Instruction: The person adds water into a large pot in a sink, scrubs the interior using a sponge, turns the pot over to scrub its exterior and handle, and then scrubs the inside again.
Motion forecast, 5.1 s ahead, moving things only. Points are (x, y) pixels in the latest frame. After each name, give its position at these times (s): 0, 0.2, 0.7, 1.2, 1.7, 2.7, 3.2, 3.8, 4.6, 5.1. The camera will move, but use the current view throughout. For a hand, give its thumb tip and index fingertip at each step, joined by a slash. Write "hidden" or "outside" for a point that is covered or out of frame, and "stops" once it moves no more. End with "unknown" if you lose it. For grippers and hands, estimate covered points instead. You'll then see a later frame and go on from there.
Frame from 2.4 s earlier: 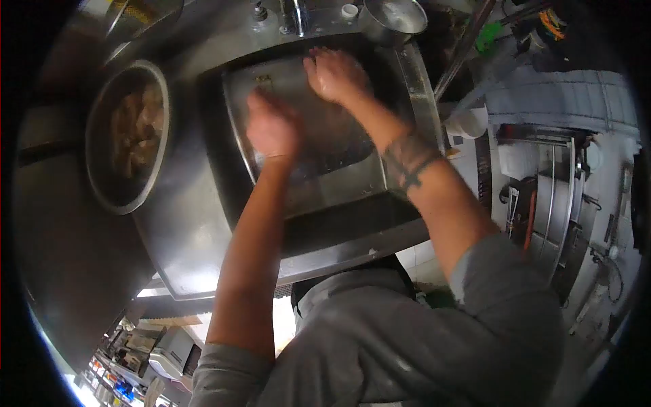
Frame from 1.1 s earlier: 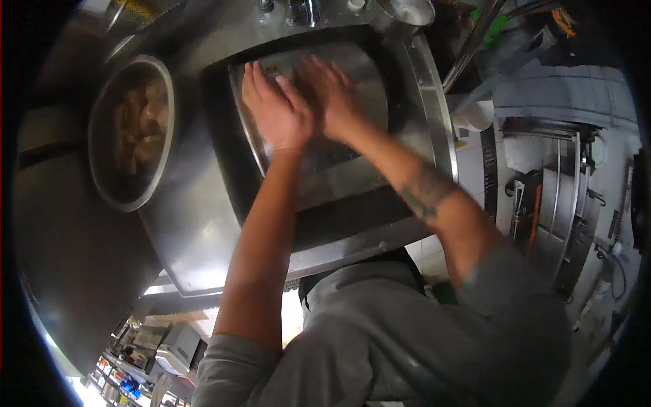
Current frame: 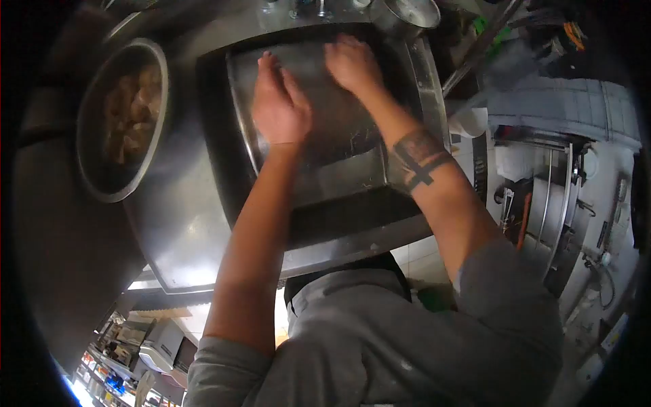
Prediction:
large stainless steel stockpot: (310, 107) (310, 105) (312, 111) (306, 109) (302, 106) (310, 117) (323, 99) (323, 105) (332, 108) (323, 112)
dark scouring sponge: (346, 95) (354, 99) (326, 90) (295, 81) (294, 82) (356, 61) hidden hidden hidden hidden
left hand: (287, 71)/(271, 53) (286, 72)/(270, 53) (285, 74)/(273, 56) (252, 134)/(251, 144) (253, 133)/(249, 141) (258, 121)/(256, 132) (273, 127)/(268, 135) (296, 136)/(272, 114) (289, 150)/(279, 148) (292, 151)/(275, 140)
right hand: (325, 54)/(334, 36) (353, 108)/(358, 82) (337, 82)/(331, 59) (300, 98)/(292, 75) (298, 96)/(285, 77) (349, 71)/(357, 53) (224, 64)/(231, 58) (241, 104)/(250, 72) (240, 94)/(245, 61) (244, 134)/(250, 88)

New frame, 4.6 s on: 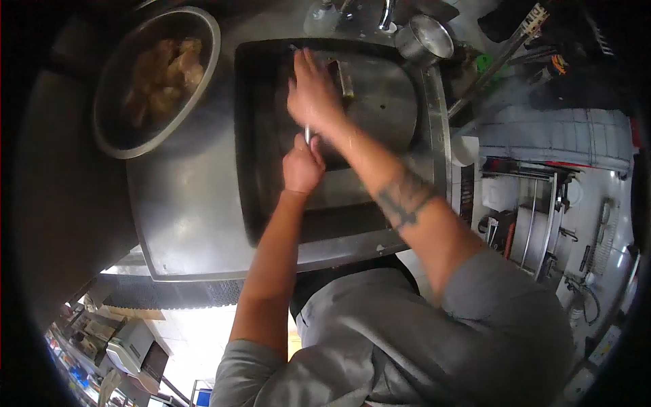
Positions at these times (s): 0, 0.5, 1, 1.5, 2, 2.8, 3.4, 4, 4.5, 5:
large stainless steel stockpot: (361, 112) (360, 111) (363, 112) (361, 112) (348, 102) (349, 98) (347, 96) (345, 96) (348, 98) (350, 99)
dark scouring sponge: hidden hidden hidden (302, 93) (356, 95) (364, 91) (375, 108) (369, 92) (358, 84) (358, 84)
left hand: (317, 144)/(306, 142) (327, 141)/(312, 129) (317, 141)/(301, 129) (322, 145)/(309, 137) (316, 99)/(307, 109) stops
right hand: (290, 79)/(301, 52) (287, 115)/(307, 74) (290, 68)/(301, 48) (301, 102)/(304, 80) (353, 116)/(339, 83) (367, 119)/(348, 86) (372, 122)/(352, 96) (361, 100)/(348, 83) (345, 92)/(334, 75) (352, 100)/(339, 88)

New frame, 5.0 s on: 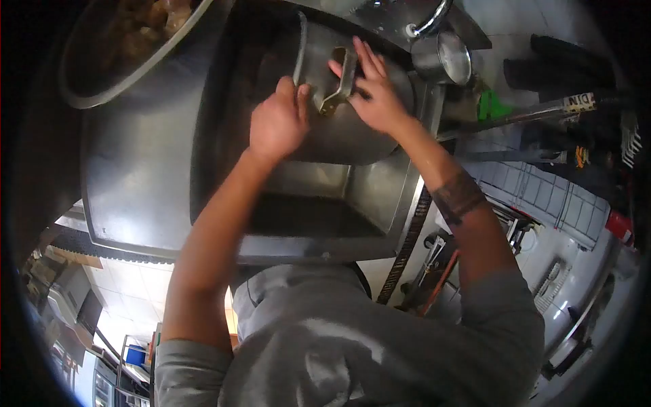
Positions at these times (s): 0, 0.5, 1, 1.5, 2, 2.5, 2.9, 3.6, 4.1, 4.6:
dark scouring sponge: (358, 81) (365, 76) (349, 70) (371, 103) (354, 105) (354, 86) (369, 101) (363, 79) (328, 61) (374, 86)
right hand: (345, 97)/(336, 78) (352, 96)/(345, 75) (332, 77)/(329, 55) (372, 118)/(355, 101) (343, 131)/(328, 91) (343, 134)/(331, 84) (366, 131)/(355, 99) (363, 132)/(347, 97) (343, 130)/(324, 88) (377, 138)/(363, 104)

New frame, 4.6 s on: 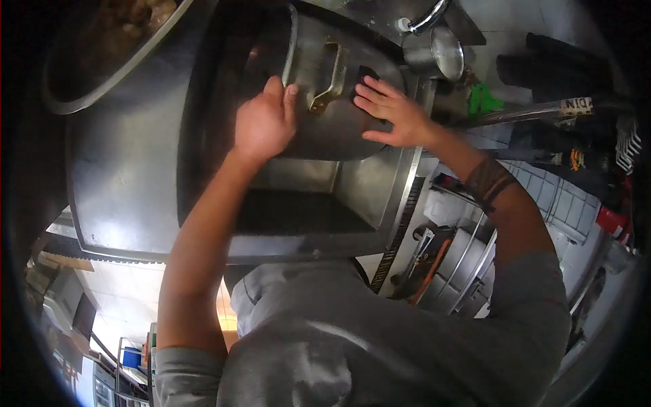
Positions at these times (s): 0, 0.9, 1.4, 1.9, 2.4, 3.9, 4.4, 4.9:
large stainless steel stockpot: (336, 90) (337, 88) (336, 91) (343, 99) (341, 113) (343, 103) (341, 106) (335, 105)
dark scouring sponge: (366, 81) (344, 97) (320, 61) (353, 106) (373, 112) hidden hidden (338, 121)
left hand: (295, 88)/(280, 96) (294, 91)/(279, 99) (294, 89)/(278, 98) (295, 89)/(280, 97) (298, 75)/(282, 88) (300, 52)/(280, 67) (301, 50)/(280, 58) (287, 39)/(295, 56)
right hand: (368, 134)/(354, 100) (338, 123)/(322, 79) (325, 113)/(310, 78) (331, 135)/(346, 100) (367, 126)/(382, 105) (373, 62)/(383, 48) (341, 92)/(365, 69) (308, 138)/(332, 108)

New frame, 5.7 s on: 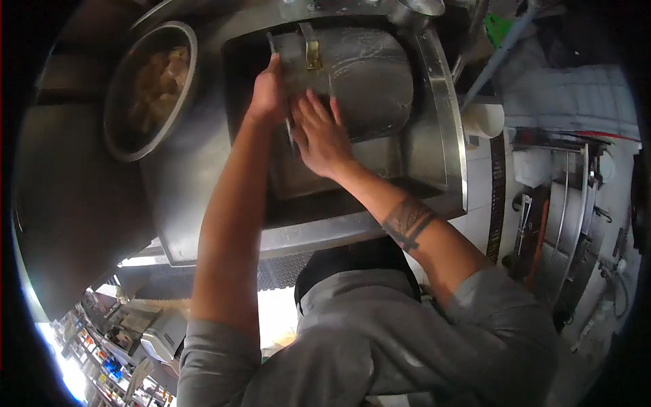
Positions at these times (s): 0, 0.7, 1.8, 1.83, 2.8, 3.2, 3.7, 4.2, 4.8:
large stainless steel stockpot: (344, 83) (339, 92) (345, 88) (343, 86) (332, 92) (334, 92) (334, 96) (331, 98) (328, 88)
left hand: (274, 56)/(297, 62) (286, 94)/(288, 106) (284, 96)/(296, 115) (281, 93)/(295, 111) (267, 72)/(286, 84) (266, 67)/(281, 78) (297, 124)/(300, 137) (270, 93)/(271, 105) (260, 76)/(257, 91)
right hand: (295, 128)/(295, 101) (371, 78)/(379, 55) (301, 91)/(296, 62) (308, 99)/(305, 71) (361, 82)/(369, 57) (357, 114)/(350, 91) (371, 68)/(381, 48) (335, 58)/(342, 39) outside

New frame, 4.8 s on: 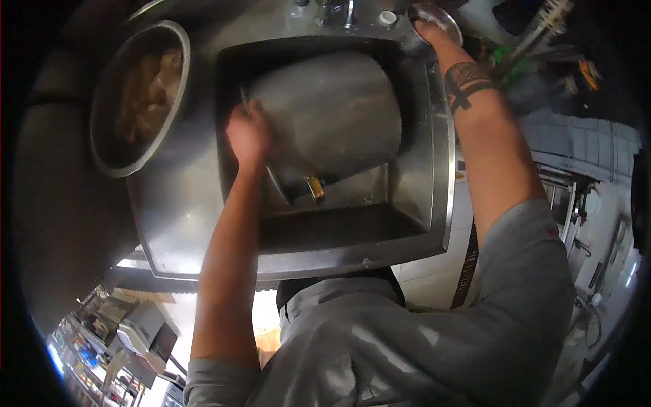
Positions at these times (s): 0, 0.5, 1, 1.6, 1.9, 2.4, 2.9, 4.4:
left hand: (256, 100)/(251, 113) (256, 93)/(252, 108) (254, 88)/(250, 98) (263, 90)/(256, 98) (265, 88)/(254, 94) (255, 91)/(257, 90) (251, 86)/(254, 88) (266, 83)/(259, 86)
right hand: (421, 23)/(428, 26) (391, 69)/(392, 69) (331, 110)/(347, 79) (320, 139)/(322, 110) (308, 123)/(314, 95) (321, 135)/(328, 103) (370, 89)/(386, 67) (364, 113)/(372, 88)

